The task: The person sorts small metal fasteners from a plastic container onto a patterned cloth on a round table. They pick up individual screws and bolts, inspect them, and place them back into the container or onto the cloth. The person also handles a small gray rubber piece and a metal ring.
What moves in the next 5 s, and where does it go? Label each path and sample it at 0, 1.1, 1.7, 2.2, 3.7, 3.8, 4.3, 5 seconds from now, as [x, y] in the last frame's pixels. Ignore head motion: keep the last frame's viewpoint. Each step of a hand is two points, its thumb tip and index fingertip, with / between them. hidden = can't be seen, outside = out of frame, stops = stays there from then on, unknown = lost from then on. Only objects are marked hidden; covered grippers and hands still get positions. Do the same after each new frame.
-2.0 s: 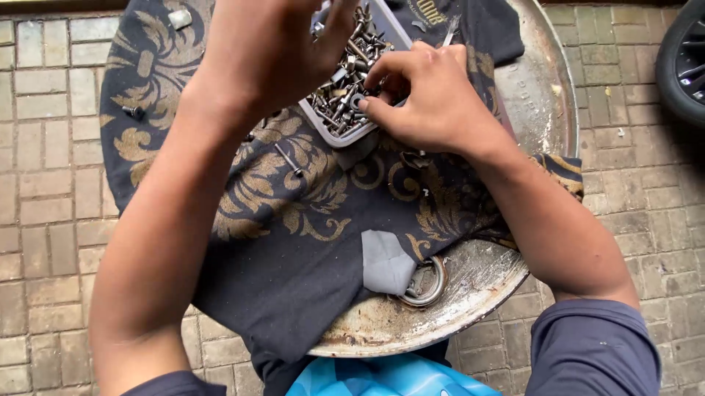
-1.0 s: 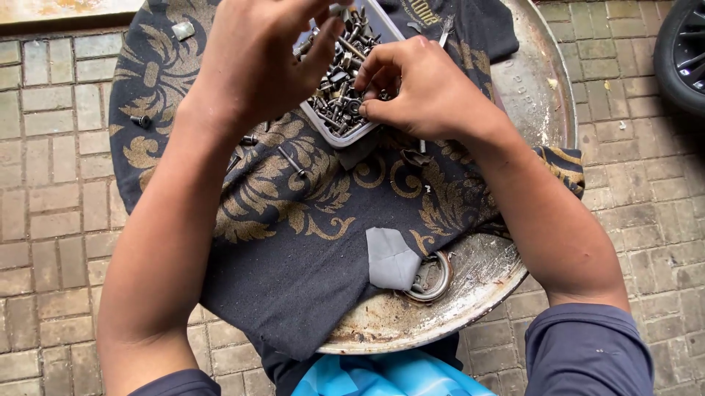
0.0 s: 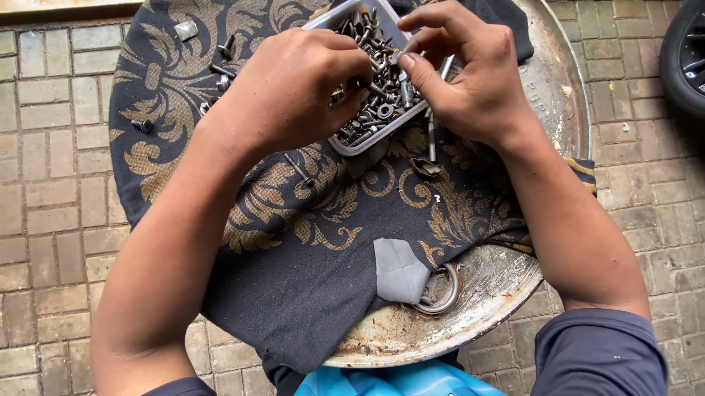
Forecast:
left hand: [358, 92]/[346, 88] [401, 86]/[385, 73] [367, 73]/[362, 69] [386, 112]/[380, 94] [378, 106]/[382, 102] [380, 105]/[384, 101] [374, 98]/[374, 97] [363, 80]/[358, 79]
right hand: [403, 59]/[403, 30] [393, 88]/[398, 73] [402, 76]/[408, 62] [393, 90]/[402, 70] [413, 81]/[407, 72] [415, 81]/[410, 72] [420, 108]/[410, 108] [397, 134]/[407, 133]

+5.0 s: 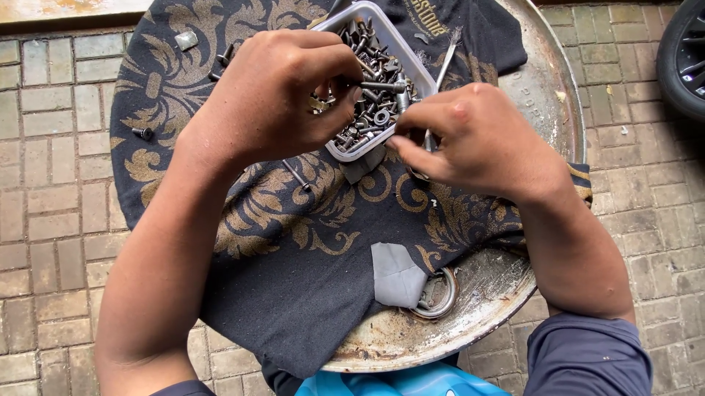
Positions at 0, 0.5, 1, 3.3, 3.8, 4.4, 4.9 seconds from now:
long dark metal bolt: [381, 86] [381, 96] hidden hidden hidden [351, 59] [367, 90]
left hand: [358, 89]/[353, 88] [362, 92]/[360, 91] [396, 115]/[399, 61] unknown
right hand: [393, 140]/[402, 139] [391, 103]/[395, 86] [381, 105]/[383, 87] unknown

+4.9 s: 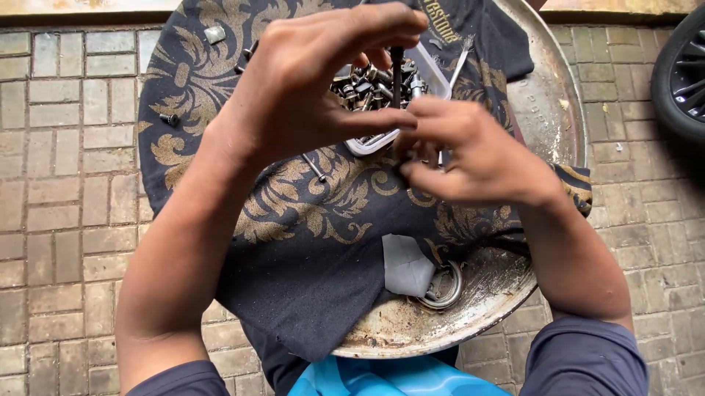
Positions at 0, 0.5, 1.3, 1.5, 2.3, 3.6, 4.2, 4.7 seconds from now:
long dark metal bolt: [397, 77] [421, 106] [435, 96] [438, 97] [436, 119] [442, 146] [443, 151] [452, 155]
small folded gray sandpaper: hidden [426, 116] [426, 112] [432, 111] [424, 144] [430, 154] [430, 158] [425, 171]
left hand: [423, 118]/[415, 26] [436, 138]/[444, 69] [450, 126]/[451, 60] [449, 129]/[453, 62] [438, 158]/[454, 82] [443, 181]/[460, 109] [445, 186]/[463, 112] [451, 200]/[473, 118]
right hand: [405, 162]/[400, 156] [436, 119]/[437, 84] [434, 116]/[450, 93] [443, 113]/[455, 87] [440, 136]/[447, 120] [438, 157]/[450, 140] [440, 160]/[452, 140] [448, 170]/[457, 151]

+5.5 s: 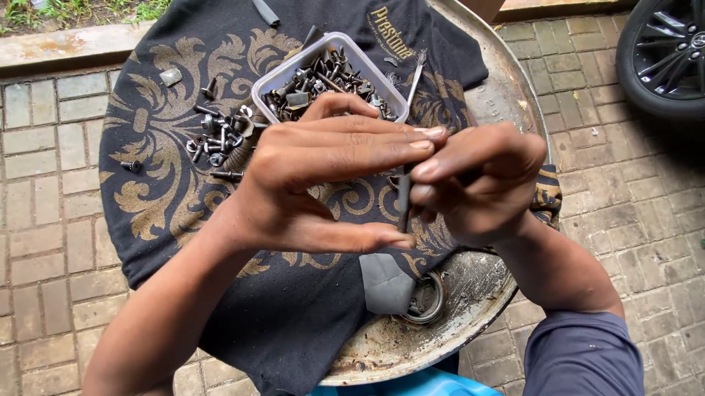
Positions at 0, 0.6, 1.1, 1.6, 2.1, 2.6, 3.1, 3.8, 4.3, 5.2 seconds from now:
long dark metal bolt: [405, 196] [409, 192] [407, 194] [406, 191] [402, 194] [400, 189] [404, 191] [405, 194] [406, 181] [393, 163]
small folded gray sandpaper: [403, 192] [396, 210] [396, 200] [398, 182] [391, 188] [389, 211] [392, 200] [395, 191] [388, 206] [430, 142]
left hand: [411, 244]/[422, 147] [414, 245]/[423, 151] [413, 242]/[418, 150] [412, 237]/[414, 146] [407, 230]/[414, 148] [410, 234]/[412, 149] [412, 239]/[416, 149] [412, 240]/[418, 145] [409, 223]/[419, 141] [390, 208]/[405, 118]
right hand: [422, 195]/[423, 181] [424, 195]/[420, 189] [413, 191]/[416, 185] [412, 186]/[414, 176] [407, 188]/[406, 179] [412, 198]/[409, 186] [413, 192]/[418, 181] [408, 194]/[414, 180] [406, 203]/[411, 193] [432, 150]/[443, 124]

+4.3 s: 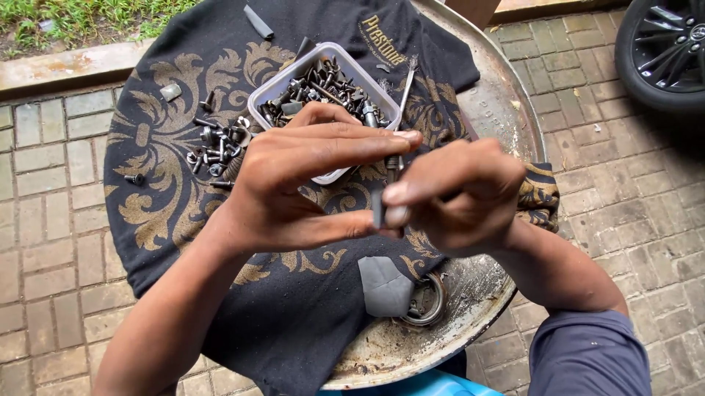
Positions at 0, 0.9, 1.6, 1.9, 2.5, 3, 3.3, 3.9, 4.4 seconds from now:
long dark metal bolt: [393, 183] [380, 166] [380, 165] [381, 163] [380, 169] [377, 175] [371, 178] [392, 179] [396, 182]
small folded gray sandpaper: [378, 208] [417, 145] [414, 170] [417, 162] [407, 168] [408, 168] [402, 190] [431, 180] hidden
left hand: [398, 223]/[403, 144] [380, 209]/[389, 122] [379, 209]/[391, 117] [384, 207]/[391, 123] [383, 207]/[391, 130] [381, 211]/[386, 141] [379, 214]/[384, 143] [391, 226]/[402, 129] [390, 230]/[416, 137]
right hand: [395, 204]/[399, 195] [419, 152]/[429, 126] [402, 171]/[403, 155] [398, 156]/[401, 145] [395, 159]/[391, 151] [394, 170]/[383, 154] [392, 183]/[382, 165] [416, 178]/[404, 164] [414, 200]/[415, 180]

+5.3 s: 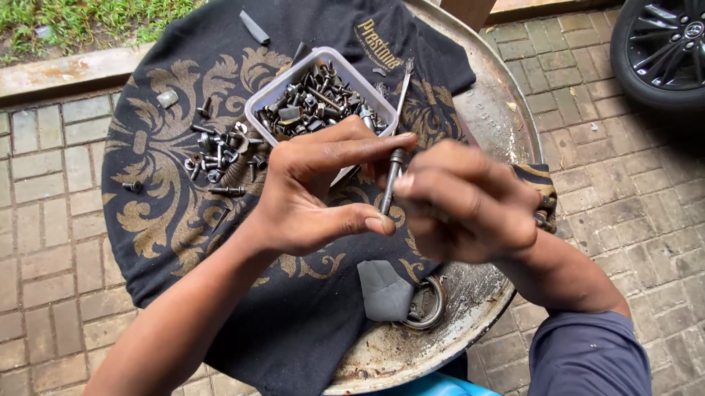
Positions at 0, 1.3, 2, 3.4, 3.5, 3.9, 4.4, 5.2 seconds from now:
long dark metal bolt: [391, 183] [394, 185] [392, 184] [389, 190] [397, 197] [390, 186] [393, 190] [387, 176]
left hand: [392, 230]/[406, 136] [395, 232]/[408, 134] [392, 229]/[407, 137] [396, 240]/[406, 141] [397, 243]/[409, 143] [393, 242]/[404, 142] [390, 236]/[405, 143] [386, 224]/[405, 139]
right hand: [415, 200]/[409, 180] [415, 187]/[406, 173] [416, 192]/[403, 175] [407, 220]/[404, 197] [417, 212]/[410, 185] [406, 216]/[403, 194] [412, 197]/[402, 176] [429, 179]/[431, 173]

